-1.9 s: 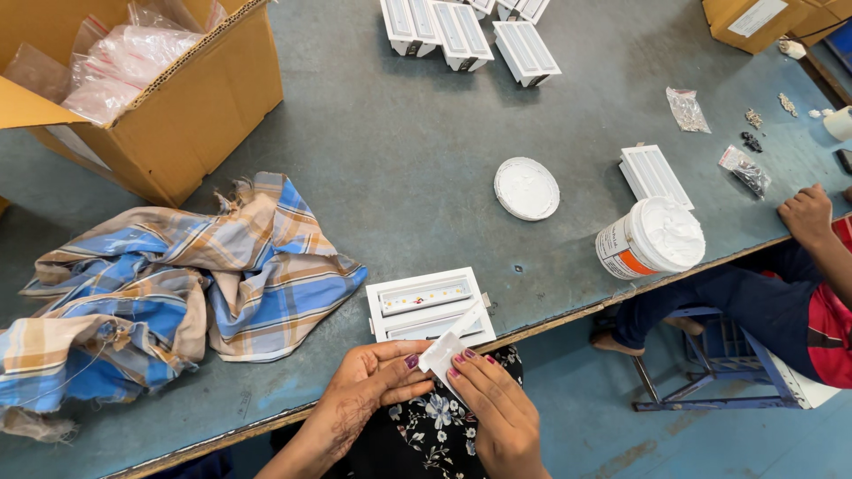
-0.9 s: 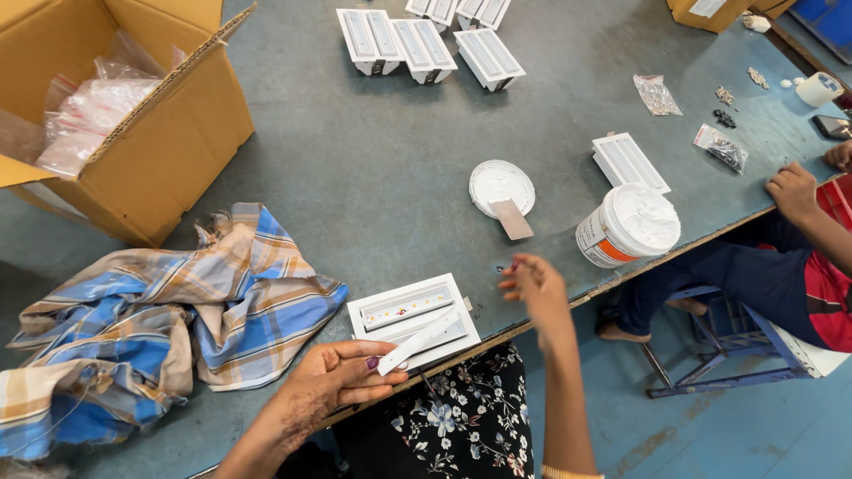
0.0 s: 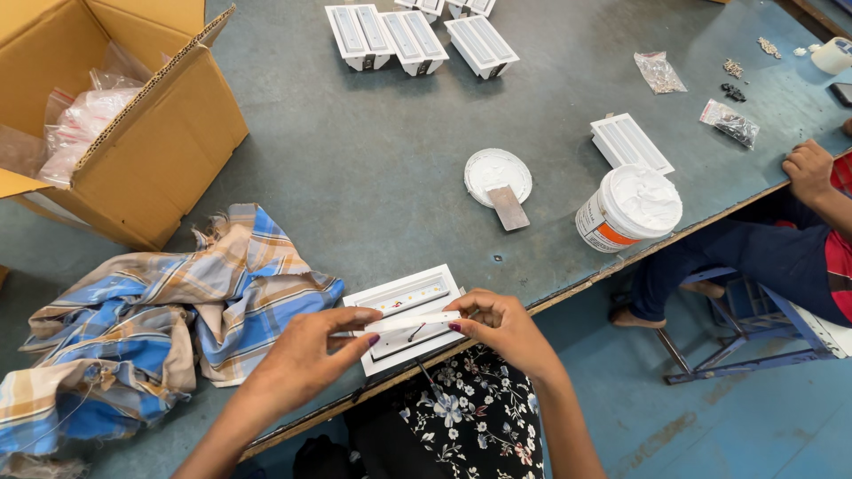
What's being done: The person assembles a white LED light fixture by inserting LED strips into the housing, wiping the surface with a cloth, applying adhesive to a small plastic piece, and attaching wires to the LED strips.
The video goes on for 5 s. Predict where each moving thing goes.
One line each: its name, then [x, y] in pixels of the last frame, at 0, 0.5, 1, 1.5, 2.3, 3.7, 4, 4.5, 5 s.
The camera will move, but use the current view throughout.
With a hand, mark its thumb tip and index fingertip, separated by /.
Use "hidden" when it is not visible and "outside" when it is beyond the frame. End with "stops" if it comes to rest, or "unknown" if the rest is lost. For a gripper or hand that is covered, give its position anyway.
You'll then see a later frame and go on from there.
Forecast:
white LED strip: [411, 322] [414, 321] [414, 320] [413, 334] [411, 346] [436, 381] [440, 387] [437, 373] [427, 354]
white two-channel light housing: [406, 317] [406, 317] [406, 317] [406, 317] [406, 317] [429, 356] [438, 365] [430, 352] [419, 334]
left hand: [371, 340]/[375, 317] [374, 332]/[373, 318] [369, 327]/[369, 315] [404, 320]/[404, 340] [403, 349]/[404, 351] [415, 392]/[409, 383] [422, 398]/[416, 389] [419, 386]/[414, 381] [416, 361]/[414, 376]
right hand: [453, 325]/[445, 315] [453, 304]/[459, 322] [453, 313]/[444, 311] [452, 324]/[449, 310] [465, 351]/[469, 347] [432, 415]/[446, 400] [435, 420]/[450, 406] [446, 396]/[453, 380] [460, 345]/[462, 323]

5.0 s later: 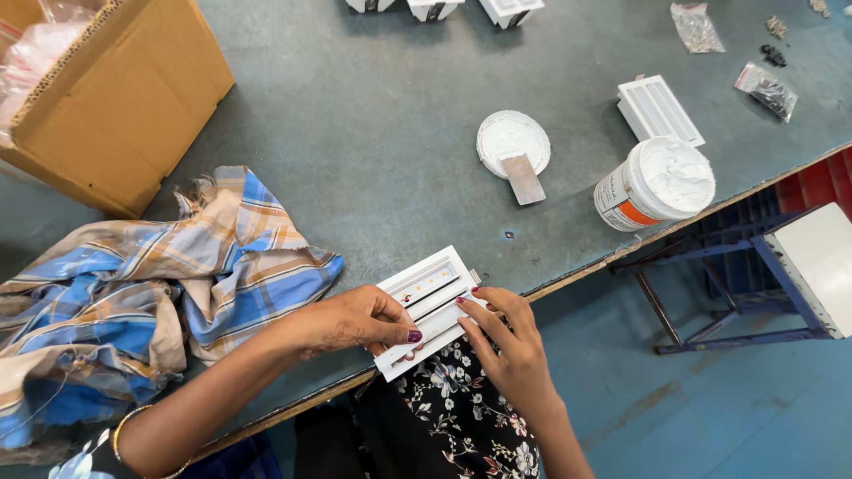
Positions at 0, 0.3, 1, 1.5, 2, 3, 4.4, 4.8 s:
white LED strip: [429, 330] [430, 327] [430, 311] [430, 306] [429, 307] [424, 316] [439, 335] [444, 351]
white two-channel light housing: [422, 311] [422, 311] [414, 306] [414, 306] [413, 307] [411, 305] [426, 315] [431, 331]
left hand: [417, 337]/[414, 351] [421, 335]/[412, 342] [397, 331]/[418, 290] [409, 316]/[417, 286] [405, 315]/[412, 291] [406, 332]/[403, 313] [421, 357]/[417, 338] [429, 378]/[423, 351]
right hand: [463, 323]/[466, 301] [468, 326]/[471, 303] [474, 311]/[471, 315] [474, 301]/[471, 307] [473, 301]/[470, 308] [447, 333]/[475, 312] [444, 361]/[466, 347] [445, 382]/[466, 340]

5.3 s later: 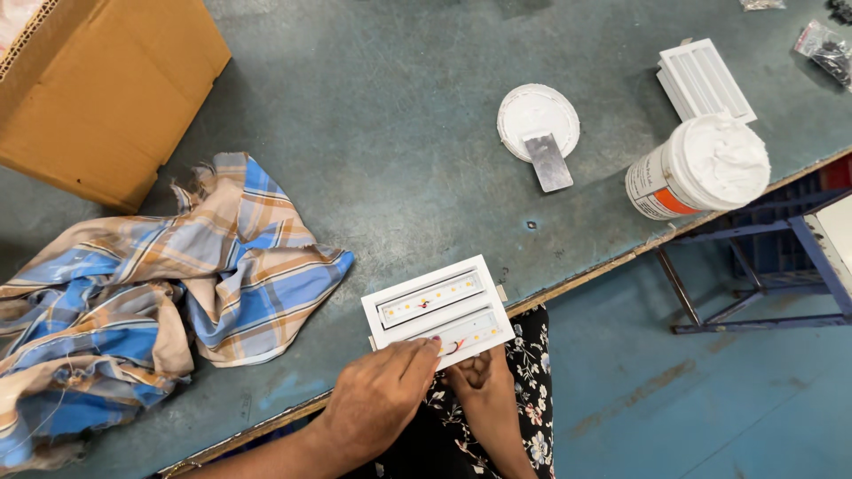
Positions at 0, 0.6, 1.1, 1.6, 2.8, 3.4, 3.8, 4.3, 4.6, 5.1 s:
white LED strip: [453, 345] [445, 331] [439, 334] [442, 333] [442, 330] [441, 330] [440, 331] [441, 333] stops
left hand: [428, 372]/[430, 344] [421, 354]/[428, 326] [421, 351]/[426, 328] [423, 355]/[428, 332] [428, 347]/[428, 332] [428, 345]/[430, 332] [426, 347]/[428, 334] [425, 355]/[427, 315] [426, 375]/[429, 316] [430, 375]/[431, 322]
right hand: [450, 367]/[466, 332] [442, 348]/[447, 326] [448, 341]/[440, 341] [440, 334]/[432, 326] [440, 335]/[434, 327] [440, 334]/[431, 331] [441, 336]/[432, 331] [449, 342]/[440, 329] [464, 361]/[464, 345] [501, 319]/[504, 309]

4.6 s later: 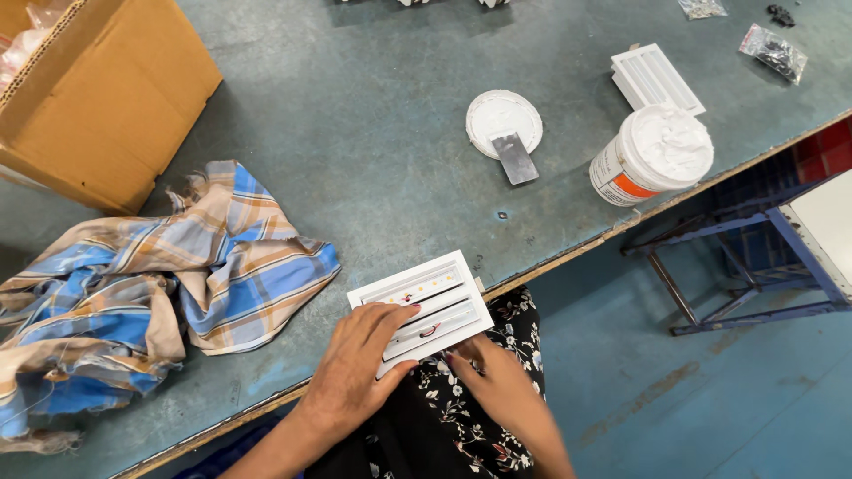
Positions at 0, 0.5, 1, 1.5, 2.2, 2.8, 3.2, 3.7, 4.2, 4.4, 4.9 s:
white LED strip: [429, 327] [431, 328] [430, 323] [432, 323] [433, 328] [428, 328] [427, 325] [425, 313] [428, 311] [422, 310] [437, 324]
left hand: [414, 368]/[413, 308] [418, 368]/[416, 314] [401, 361]/[394, 315] [388, 347]/[384, 308] [380, 362]/[367, 310] [371, 362]/[347, 311] [370, 353]/[350, 328] [373, 347]/[351, 334] [393, 322]/[385, 292] [395, 322]/[391, 297] [437, 316]/[430, 291]
right hand: [455, 358]/[455, 344] [485, 311]/[489, 302] [476, 308]/[486, 285] [482, 307]/[488, 287] [489, 321]/[499, 311] [482, 319]/[491, 309] [483, 309]/[493, 300] [484, 309]/[496, 288] [480, 319]/[490, 300] [470, 321]/[479, 301] [446, 359]/[451, 340]

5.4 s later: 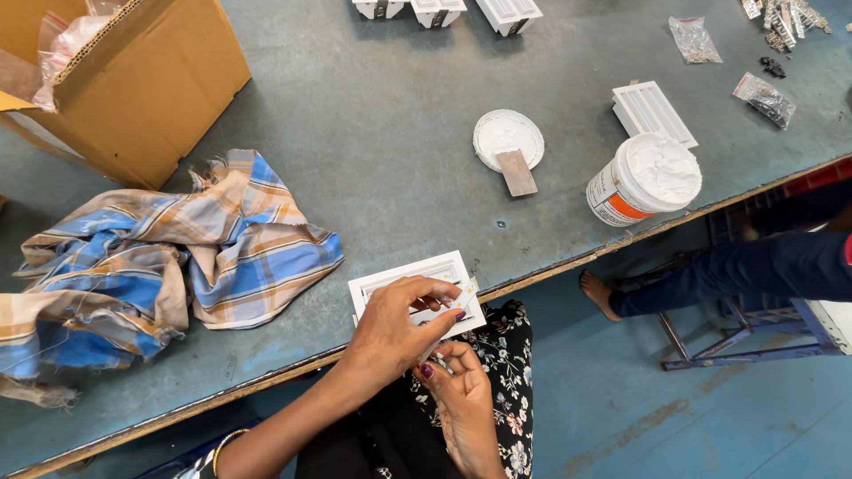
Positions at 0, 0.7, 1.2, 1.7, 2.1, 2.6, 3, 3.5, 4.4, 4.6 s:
white LED strip: [445, 330] [450, 333] [453, 335] [456, 334] [463, 336] [458, 346] [460, 330] [451, 319] [462, 311] [452, 338]
left hand: [457, 315]/[452, 293] [472, 323]/[468, 301] [469, 326]/[471, 308] [434, 357]/[424, 330] [441, 346]/[445, 330] [433, 341]/[444, 332] [440, 341]/[440, 327] [442, 340]/[436, 325] [449, 327]/[454, 307] [444, 333]/[448, 324]
right hand: [429, 367]/[434, 351] [427, 366]/[426, 349] [426, 369]/[416, 355] [434, 370]/[424, 355] [442, 374]/[432, 359] [464, 380]/[454, 362] [480, 366]/[472, 347] [489, 350]/[480, 334] [502, 317]/[496, 295] [497, 323]/[494, 310]

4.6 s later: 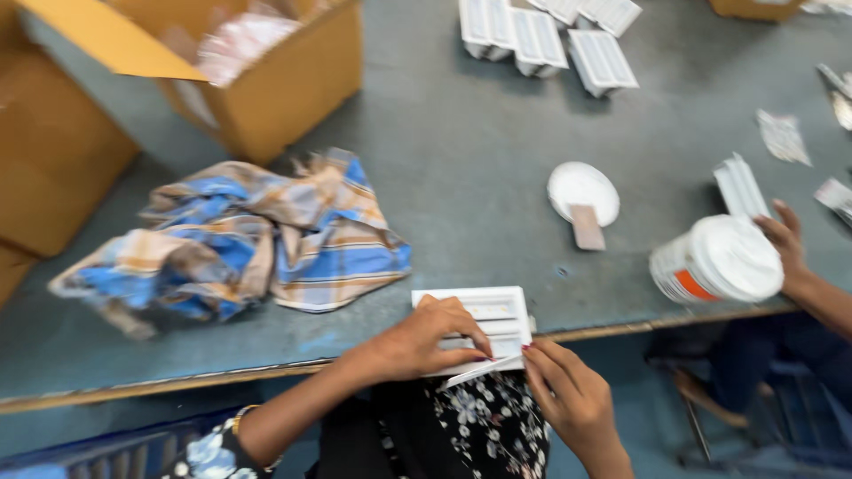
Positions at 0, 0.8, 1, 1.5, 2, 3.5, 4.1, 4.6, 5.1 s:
white LED strip: [485, 370] [506, 377] [509, 368] [507, 355] [502, 346] [503, 345] [498, 341] [499, 339] [498, 348]
right hand: [531, 366]/[532, 352] [531, 377]/[535, 356] [512, 403]/[531, 382] [514, 393]/[529, 379] [518, 377]/[529, 366] [503, 362]/[518, 346] [501, 351]/[517, 336] [506, 349]/[517, 332] [510, 359]/[516, 338]

